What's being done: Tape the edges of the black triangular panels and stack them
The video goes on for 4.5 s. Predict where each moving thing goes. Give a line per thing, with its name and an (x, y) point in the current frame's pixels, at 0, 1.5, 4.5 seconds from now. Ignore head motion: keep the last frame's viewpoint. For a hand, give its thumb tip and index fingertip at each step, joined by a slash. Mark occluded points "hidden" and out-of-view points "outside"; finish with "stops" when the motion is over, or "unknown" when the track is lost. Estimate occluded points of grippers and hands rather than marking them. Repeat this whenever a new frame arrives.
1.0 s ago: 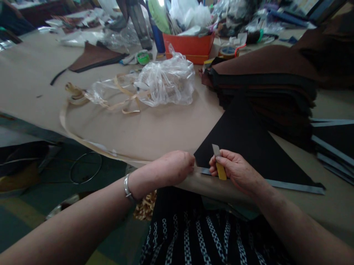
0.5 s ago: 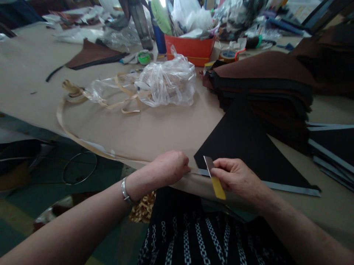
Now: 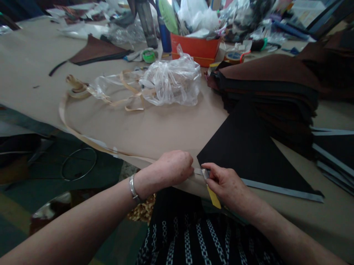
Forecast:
yellow-handled knife: (211, 188) (281, 146) (301, 154)
long tan-backed tape strip: (105, 149) (124, 136) (194, 139)
black triangular panel: (249, 150) (242, 153) (242, 176)
left hand: (191, 168)/(186, 173) (211, 165)/(208, 172) unknown
right hand: (209, 180)/(200, 168) (280, 152)/(277, 149) (300, 159)/(295, 156)

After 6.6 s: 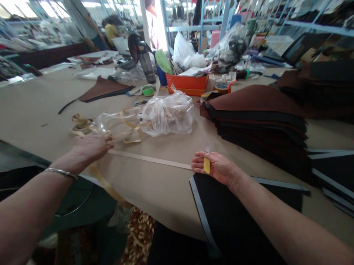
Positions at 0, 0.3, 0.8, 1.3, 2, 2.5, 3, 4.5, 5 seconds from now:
yellow-handled knife: (207, 160) (215, 167) (206, 177) (202, 182) outside outside outside hidden (261, 178)
long tan-backed tape strip: (130, 155) (118, 155) (112, 162) (113, 157) (151, 167) (161, 170) (159, 168) (107, 152) (120, 156)
black triangular panel: (243, 213) (243, 213) (243, 213) (243, 213) (235, 209) outside outside outside outside
black triangular panel: (257, 99) (257, 99) (257, 99) (257, 99) (257, 99) (257, 99) (257, 99) (254, 179) (228, 181)
right hand: (201, 154)/(198, 155) (209, 160)/(208, 164) (200, 172)/(199, 163) (198, 175)/(195, 166) outside outside outside (319, 69)/(304, 74) (257, 180)/(257, 166)

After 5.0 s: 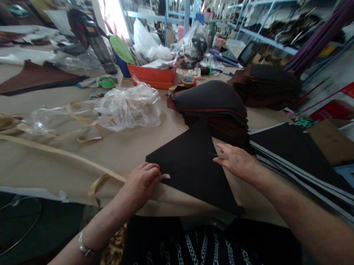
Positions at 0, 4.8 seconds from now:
yellow-handled knife: (217, 155) (173, 188)
long tan-backed tape strip: (66, 154) (73, 205)
right hand: (214, 157)/(215, 147) (167, 183)/(164, 192)

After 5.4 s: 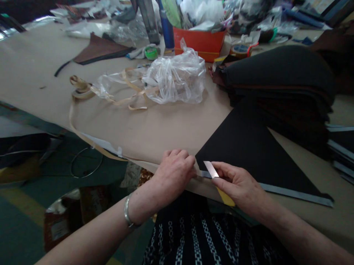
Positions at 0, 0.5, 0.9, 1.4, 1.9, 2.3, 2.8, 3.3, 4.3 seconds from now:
yellow-handled knife: (218, 183) (213, 182) (212, 185) (209, 188) (208, 188) (247, 170) (296, 147) (292, 212) (307, 184)
long tan-backed tape strip: (108, 154) (105, 152) (106, 152) (103, 153) (102, 154) (101, 151) (107, 147) (111, 139) (162, 132)
black triangular panel: (252, 151) (252, 151) (252, 151) (252, 151) (252, 151) (252, 151) (249, 150) (258, 180) (252, 175)
left hand: (194, 171)/(191, 169) (194, 171)/(191, 170) (192, 169)/(186, 171) (189, 170)/(183, 171) (191, 170)/(184, 170) (207, 191)/(201, 198) (208, 173)/(202, 178) (227, 161)/(213, 165) (266, 186)/(246, 192)
right hand: (211, 179)/(202, 169) (209, 179)/(205, 162) (208, 180)/(203, 165) (204, 181)/(199, 164) (203, 181)/(198, 165) (203, 185)/(195, 168) (297, 153)/(287, 152) (287, 212)/(284, 215) (296, 195)/(278, 184)

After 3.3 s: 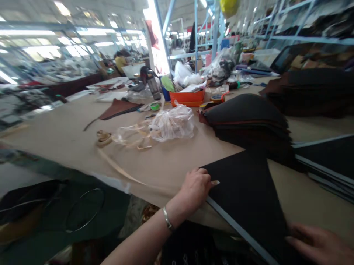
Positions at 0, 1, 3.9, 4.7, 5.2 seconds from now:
yellow-handled knife: (293, 233) (274, 193) hidden (200, 172) (195, 178)
long tan-backed tape strip: (127, 175) (162, 165) hidden (144, 175) (138, 172)
black triangular panel: (249, 199) (239, 199) stops
left hand: (217, 184)/(207, 189) (246, 200)/(232, 208) unknown
right hand: (288, 233)/(289, 238) (265, 204)/(257, 198) unknown

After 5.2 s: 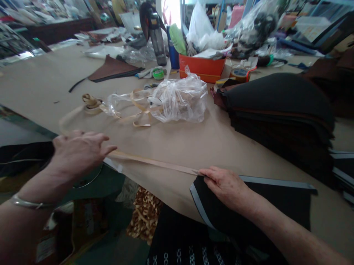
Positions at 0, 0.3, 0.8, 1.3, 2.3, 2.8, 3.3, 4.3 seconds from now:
yellow-handled knife: (200, 174) (213, 164) (206, 188) (204, 196) hidden outside (308, 103) (288, 220)
long tan-backed tape strip: (130, 158) (110, 157) (111, 158) (116, 163) hidden hidden hidden (156, 154)
black triangular panel: (252, 217) (252, 217) (252, 217) (252, 217) outside outside outside outside
black triangular panel: (277, 94) (277, 94) (277, 94) (277, 94) (277, 94) (277, 94) (271, 89) (257, 170)
left hand: (119, 145)/(109, 143) (179, 168)/(179, 165) (190, 169)/(188, 171) (201, 178)/(196, 183) unknown
right hand: (207, 179)/(197, 173) (215, 168)/(212, 173) (204, 181)/(200, 165) (202, 182)/(195, 171) outside outside (302, 111)/(299, 100) (284, 215)/(274, 199)

